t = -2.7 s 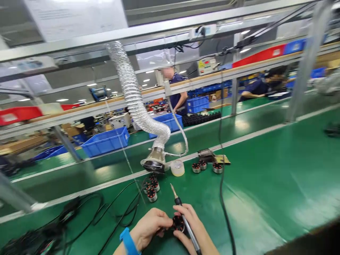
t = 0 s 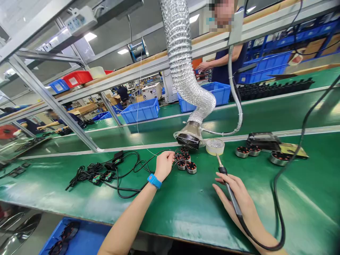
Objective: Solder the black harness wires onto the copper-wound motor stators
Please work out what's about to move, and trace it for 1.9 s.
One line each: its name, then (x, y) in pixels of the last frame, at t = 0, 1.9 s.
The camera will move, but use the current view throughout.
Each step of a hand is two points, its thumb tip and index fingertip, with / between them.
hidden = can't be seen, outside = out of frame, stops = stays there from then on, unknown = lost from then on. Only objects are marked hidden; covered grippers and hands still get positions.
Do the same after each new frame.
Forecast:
soldering iron: (227, 186) (266, 171)
thin solder wire: (142, 142) (159, 138)
left hand: (172, 153)/(175, 155) (190, 176)/(182, 153)
right hand: (217, 185)/(216, 174) (257, 162)/(252, 151)

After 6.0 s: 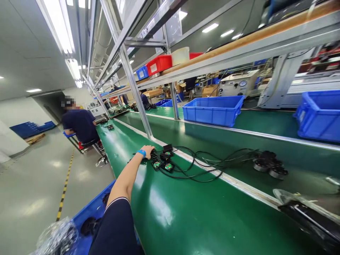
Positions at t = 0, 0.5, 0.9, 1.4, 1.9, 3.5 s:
bundle of black harness wires: (162, 159) (210, 136) (285, 213) (285, 213) (285, 213) hidden
left hand: (150, 158)/(155, 148) (183, 126)/(182, 120) unknown

